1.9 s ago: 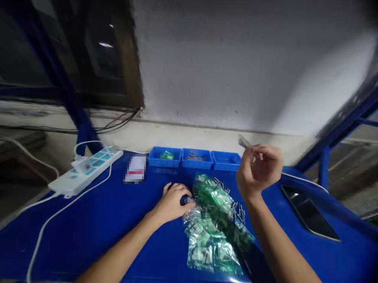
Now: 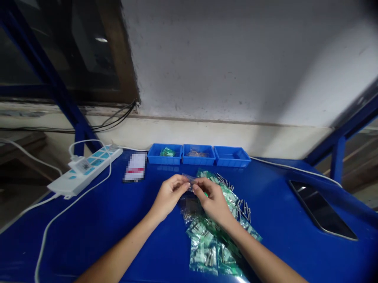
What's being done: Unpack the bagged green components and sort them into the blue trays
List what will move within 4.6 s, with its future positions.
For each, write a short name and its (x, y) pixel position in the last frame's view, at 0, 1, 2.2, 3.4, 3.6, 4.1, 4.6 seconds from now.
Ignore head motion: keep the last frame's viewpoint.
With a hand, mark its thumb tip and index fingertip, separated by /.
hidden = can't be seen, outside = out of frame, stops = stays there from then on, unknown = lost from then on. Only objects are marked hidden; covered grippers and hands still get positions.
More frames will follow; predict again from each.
small clear bag of parts: (189, 182) (192, 187) (193, 182) (210, 200) (209, 208) (199, 204) (221, 146)
left hand: (189, 183)/(188, 182) (186, 189)/(193, 191) (184, 182)/(184, 184) (199, 207)/(210, 210) (199, 221)/(210, 228) (187, 213)/(193, 210) (183, 209)/(187, 198)
right hand: (193, 186)/(190, 187) (194, 182)/(192, 193) (208, 183)/(200, 180) (217, 194)/(208, 194) (219, 205)/(217, 199) (203, 210)/(197, 208) (229, 156)/(228, 151)

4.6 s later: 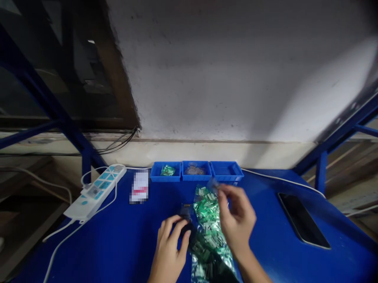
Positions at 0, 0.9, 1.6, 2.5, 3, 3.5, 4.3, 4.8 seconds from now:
small clear bag of parts: (185, 222) (181, 223) (186, 215) (196, 168) (197, 163) (188, 172) (192, 170) (194, 167)
left hand: (186, 233)/(188, 223) (173, 225)/(175, 223) (180, 221)/(188, 224) (190, 172)/(188, 167) (191, 171)/(193, 168) (187, 166)/(188, 171) (184, 163)/(190, 173) (187, 166)/(189, 166)
right hand: (220, 196)/(219, 191) (200, 263)/(204, 230) (193, 217)/(192, 219) (202, 173)/(197, 170) (201, 165)/(196, 166) (197, 173)/(187, 167) (199, 168)/(196, 168) (202, 162)/(196, 164)

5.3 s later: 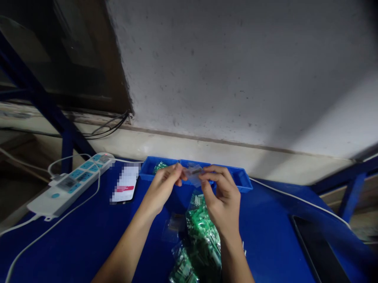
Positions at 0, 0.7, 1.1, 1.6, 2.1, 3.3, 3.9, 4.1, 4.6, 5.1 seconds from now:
small green bag of components: hidden hidden (198, 201) (207, 170) (215, 173) (216, 169) (199, 177) (198, 169) (213, 171) (205, 179)
left hand: (181, 165)/(189, 177) (201, 183)/(194, 189) (197, 199)/(195, 198) (197, 178)/(199, 179) (202, 181)/(205, 183) (197, 177)/(201, 175) (192, 175)/(194, 180) (189, 173)/(193, 172) (196, 182)/(204, 181) (197, 180)/(199, 184)
right hand: (205, 180)/(199, 179) (229, 179)/(232, 174) (231, 177)/(226, 170) (215, 172)/(211, 165) (215, 178)/(215, 168) (219, 177)/(215, 169) (214, 183)/(199, 174) (213, 177)/(205, 171) (217, 178)/(218, 172) (218, 185)/(209, 185)

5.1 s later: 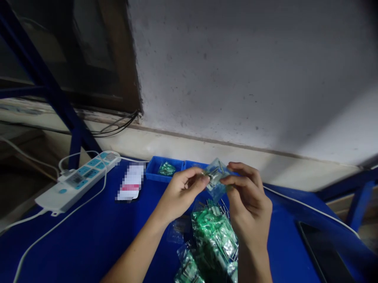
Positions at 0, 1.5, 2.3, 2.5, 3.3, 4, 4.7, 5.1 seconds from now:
small green bag of components: (216, 178) (217, 170) (210, 170) (216, 176) (209, 184) (230, 181) (229, 184) (208, 181)
left hand: (208, 179)/(209, 184) (207, 184)/(222, 176) (205, 175)/(206, 176) (202, 180)/(212, 178) (199, 180)/(200, 179) (229, 200)/(230, 197) (216, 196)/(229, 193) (190, 170)/(212, 187)
right hand: (230, 184)/(221, 184) (226, 174)/(217, 171) (227, 179)/(215, 175) (229, 179)/(216, 176) (216, 203)/(197, 202) (241, 189)/(233, 183) (243, 187)/(225, 185) (224, 195)/(211, 182)

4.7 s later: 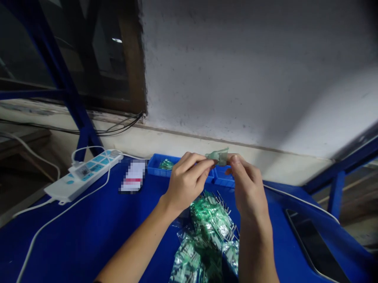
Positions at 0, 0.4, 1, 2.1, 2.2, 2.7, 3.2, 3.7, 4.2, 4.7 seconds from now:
small green bag of components: (219, 156) (204, 157) (217, 155) (211, 156) (212, 157) (206, 164) (214, 158) (217, 155) (206, 152) (218, 151)
left hand: (209, 167)/(219, 163) (190, 148)/(207, 164) (204, 164)/(217, 158) (199, 159)/(208, 154) (201, 163)/(215, 159) (194, 149)/(204, 165) (200, 161)/(209, 155) (198, 151)/(218, 163) (200, 156)/(203, 156) (209, 163)/(215, 160)
right hand: (229, 157)/(217, 158) (216, 166)/(205, 156) (221, 157)/(212, 159) (215, 158)/(208, 158) (220, 155)/(211, 160) (213, 165)/(207, 163) (223, 154)/(212, 160) (217, 159)/(219, 154) (212, 164)/(205, 160) (220, 155)/(215, 160)

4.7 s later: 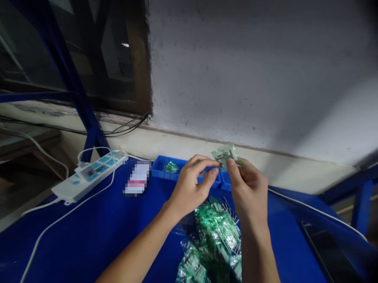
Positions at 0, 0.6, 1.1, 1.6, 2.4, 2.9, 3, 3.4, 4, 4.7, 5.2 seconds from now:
small green bag of components: (226, 156) (204, 165) (217, 162) (204, 158) (172, 170) stops
small green bag of components: hidden hidden hidden hidden hidden outside outside (178, 281) outside (163, 281) (182, 204)
left hand: (217, 169)/(223, 165) (199, 159)/(200, 169) (210, 170)/(223, 169) (203, 160)/(201, 171) (186, 183)/(182, 175) outside/(187, 249) outside/(187, 251) (176, 276)/(174, 245) (172, 277)/(170, 248) (163, 276)/(167, 271) (182, 210)/(183, 217)
right hand: (229, 161)/(223, 165) (207, 173)/(204, 158) (229, 161)/(221, 174) (225, 177)/(210, 164) (279, 168)/(275, 166) (291, 194)/(297, 191) (270, 201)/(272, 204) (255, 246)/(260, 252) (223, 256)/(226, 238) unknown

